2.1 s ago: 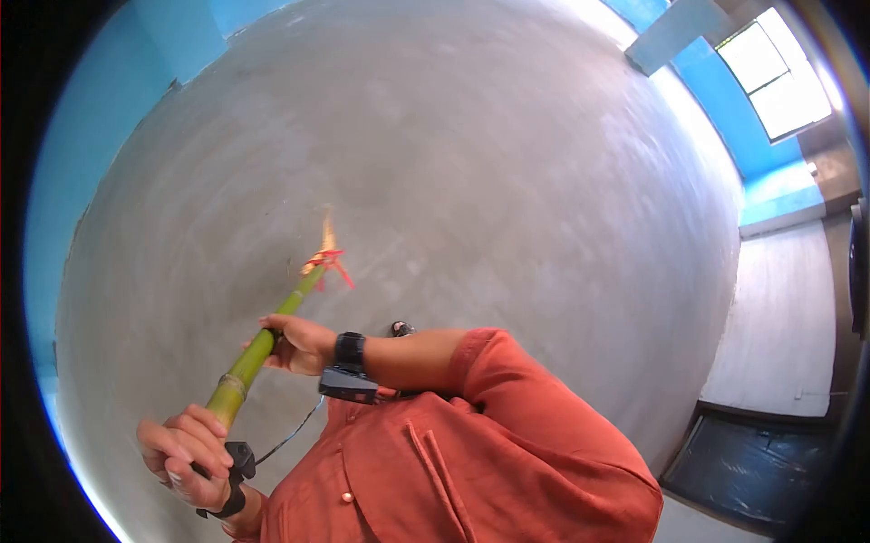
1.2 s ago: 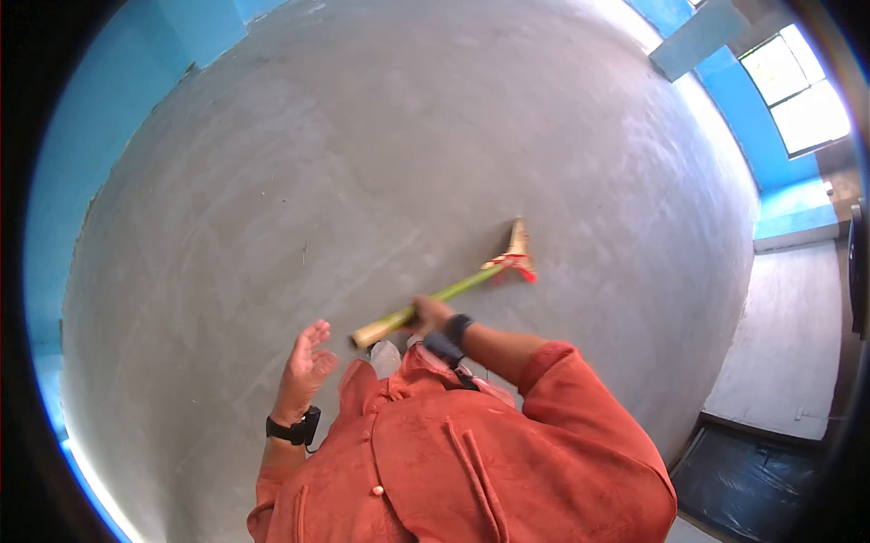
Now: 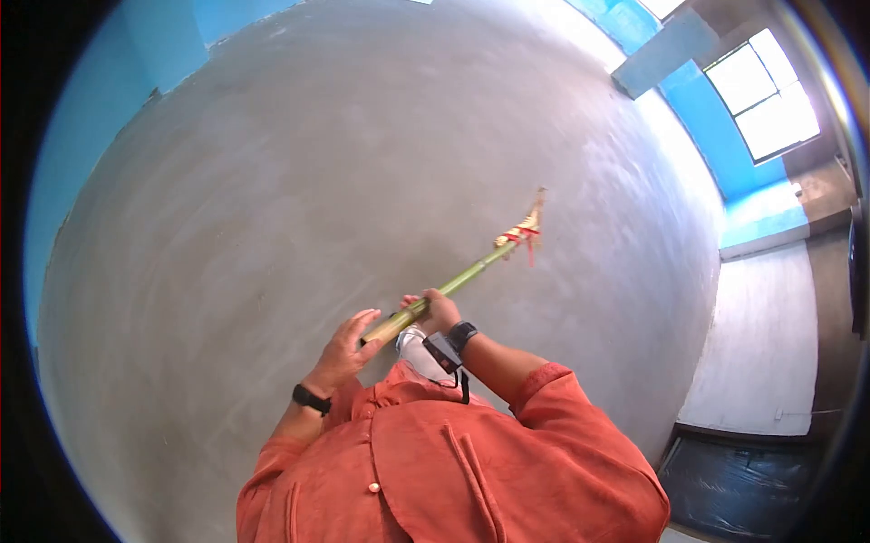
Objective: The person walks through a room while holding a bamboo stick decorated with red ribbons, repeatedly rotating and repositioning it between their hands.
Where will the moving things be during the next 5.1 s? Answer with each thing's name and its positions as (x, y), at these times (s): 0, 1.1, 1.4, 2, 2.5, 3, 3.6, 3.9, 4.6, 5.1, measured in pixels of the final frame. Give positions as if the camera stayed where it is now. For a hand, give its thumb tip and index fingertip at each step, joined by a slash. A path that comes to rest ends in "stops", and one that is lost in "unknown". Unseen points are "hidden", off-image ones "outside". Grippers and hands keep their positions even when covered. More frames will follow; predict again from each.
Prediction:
bamboo-handled straw broom with red ribbons: (451, 285) (348, 298) (243, 367) (285, 330) (444, 254) (355, 276) (196, 439) (217, 457) (214, 488) (200, 435)
left hand: (376, 346)/(377, 318) (333, 386)/(317, 355) (254, 461)/(237, 448) (295, 475)/(266, 455) (420, 307)/(410, 283) (329, 376)/(314, 354) (287, 534)/(261, 522) outside outside (252, 533)/(239, 534)
right hand: (426, 291)/(419, 294) (318, 333)/(315, 346) (236, 393)/(241, 407) (291, 310)/(296, 315) (441, 245)/(441, 251) (346, 286)/(351, 290) (214, 441)/(217, 440) (222, 438)/(229, 440) (222, 470)/(230, 476) (210, 419)/(213, 423)

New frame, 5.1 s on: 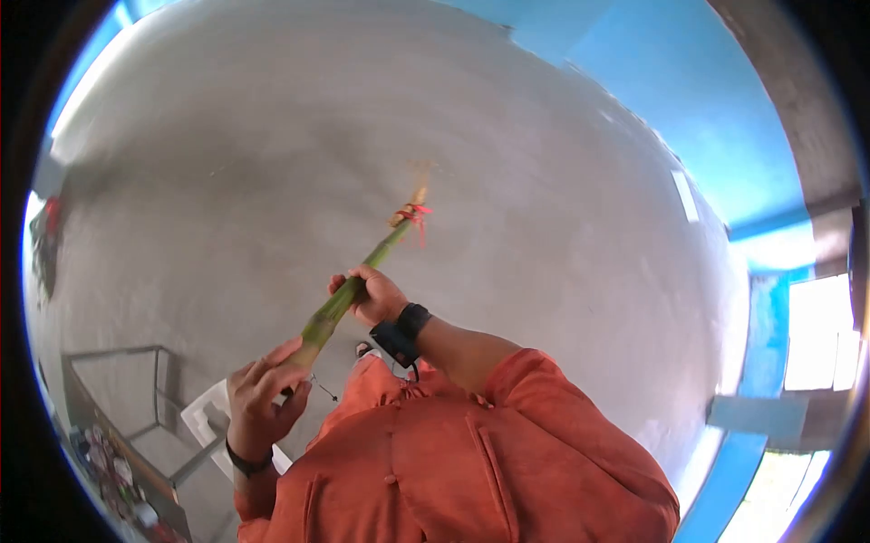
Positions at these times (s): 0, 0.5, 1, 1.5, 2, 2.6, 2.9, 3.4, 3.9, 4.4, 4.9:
bamboo-handled straw broom with red ribbons: (360, 278) (584, 300) (562, 294) (467, 208) (379, 155) (525, 191) (546, 176) (468, 179) (370, 148) (393, 207) (306, 191)
left hand: (305, 383)/(304, 374) (479, 300)/(477, 286) (439, 299)/(434, 289) (463, 260)/(456, 219) (406, 251)/(397, 220) (493, 195)/(491, 187) (524, 191)/(522, 177) (442, 192)/(432, 193) (410, 207)/(383, 180) (333, 217)/(319, 219) (357, 229)/(331, 206)
right hand: (353, 270)/(348, 273) (583, 290)/(577, 290) (558, 285)/(552, 289) (442, 216)/(440, 221) (363, 172)/(360, 179) (525, 196)/(521, 200) (528, 186)/(522, 190) (442, 192)/(439, 203) (357, 159)/(355, 168) (391, 217)/(389, 225) (296, 197)/(295, 206)

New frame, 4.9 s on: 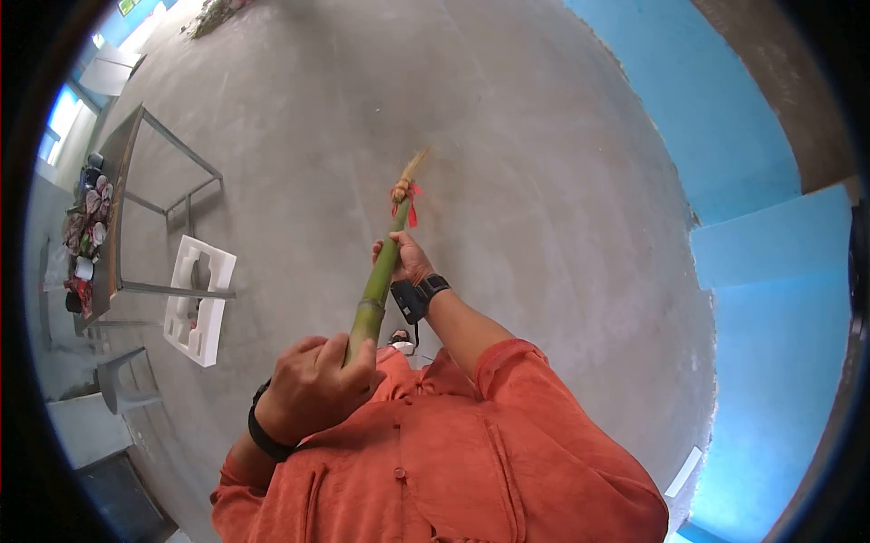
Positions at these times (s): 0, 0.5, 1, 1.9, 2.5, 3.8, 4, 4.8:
bamboo-handled straw broom with red ribbons: (386, 261) (477, 277) (590, 316) (557, 114) (523, 85) (588, 91) (558, 58) (531, 22)
left hand: (365, 374)/(360, 343) (403, 290)/(405, 266) (568, 283)/(573, 269) (569, 120)/(576, 102) (519, 46)/(519, 35) (579, 62)/(574, 59) (557, 28)/(553, 26) (522, 2)/outside
right hand: (390, 234)/(383, 239) (494, 267)/(484, 271) (581, 320)/(572, 323) (534, 126)/(527, 131) (505, 110)/(504, 116) (572, 110)/(570, 115) (536, 76)/(534, 83) (519, 38)/(520, 42)

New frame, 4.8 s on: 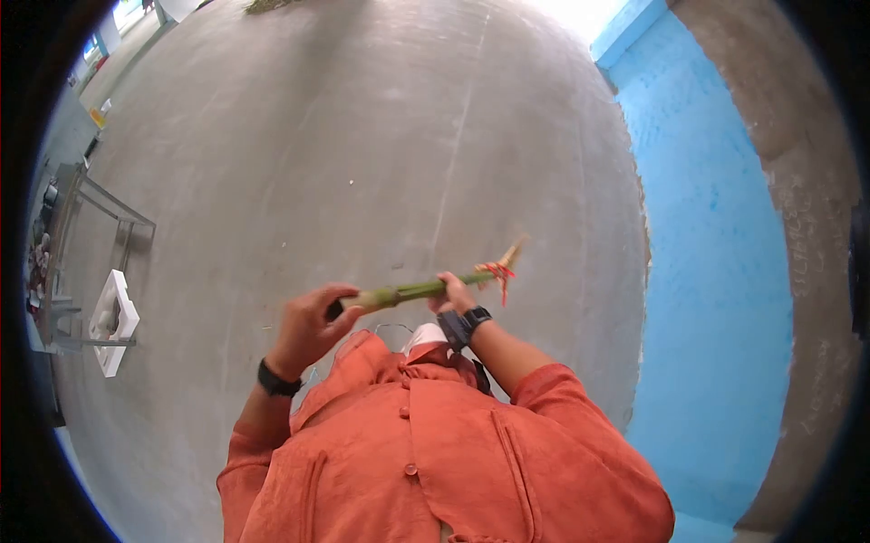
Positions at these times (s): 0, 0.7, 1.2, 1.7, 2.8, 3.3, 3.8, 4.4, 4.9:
bamboo-handled straw broom with red ribbons: (432, 288) (468, 219) (407, 168) (484, 306) (460, 230) (424, 227) (445, 269) (435, 354) (399, 325)
left hand: (352, 309)/(350, 293) (415, 180)/(412, 179) (449, 227)/(439, 211) (616, 342)/(593, 367) (590, 182)/(593, 183) (499, 275)/(495, 266) (594, 297)/(598, 288) (535, 393)/(541, 388) (489, 452)/(487, 449)
right hand: (440, 272)/(436, 281) (457, 232)/(446, 243) (383, 171)/(383, 181) (423, 314)/(430, 317) (407, 270)/(418, 279) (391, 249)/(401, 254) (399, 297)/(409, 302) (399, 363)/(412, 363) (366, 328)/(375, 332)

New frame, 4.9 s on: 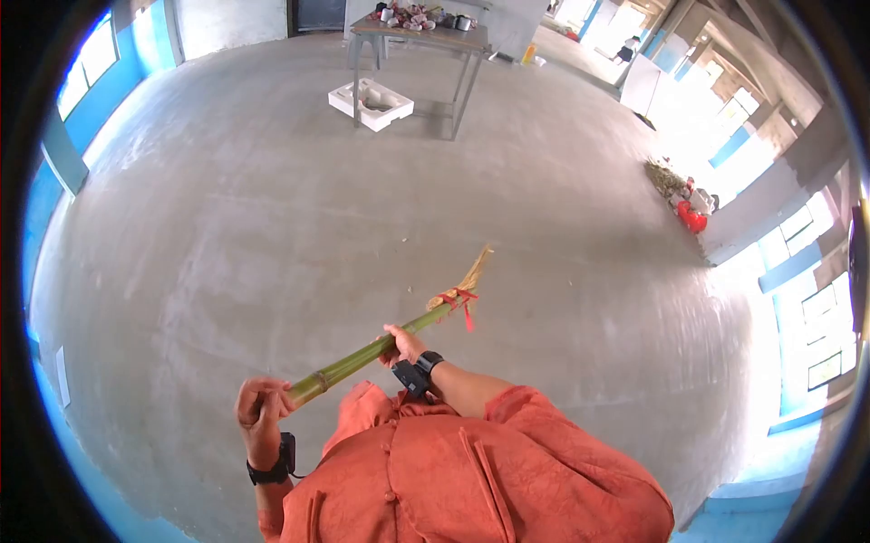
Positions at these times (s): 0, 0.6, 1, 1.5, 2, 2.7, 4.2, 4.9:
bamboo-handled straw broom with red ribbons: (391, 341) (264, 347) (298, 315) (361, 312) (279, 299) (328, 287) (348, 319) (336, 347)
left hand: (272, 394)/(276, 390) (238, 433)/(225, 417) (286, 347)/(293, 332) (269, 351)/(276, 345) (254, 360)/(265, 352) (275, 317)/(282, 313) (238, 379)/(240, 385) (273, 379)/(268, 377)
right hand: (386, 325)/(382, 334) (263, 351)/(266, 360) (300, 319)/(299, 329) (374, 301)/(373, 309) (284, 299)/(283, 307) (329, 291)/(327, 298) (333, 316)/(331, 322) (334, 332)/(333, 341)

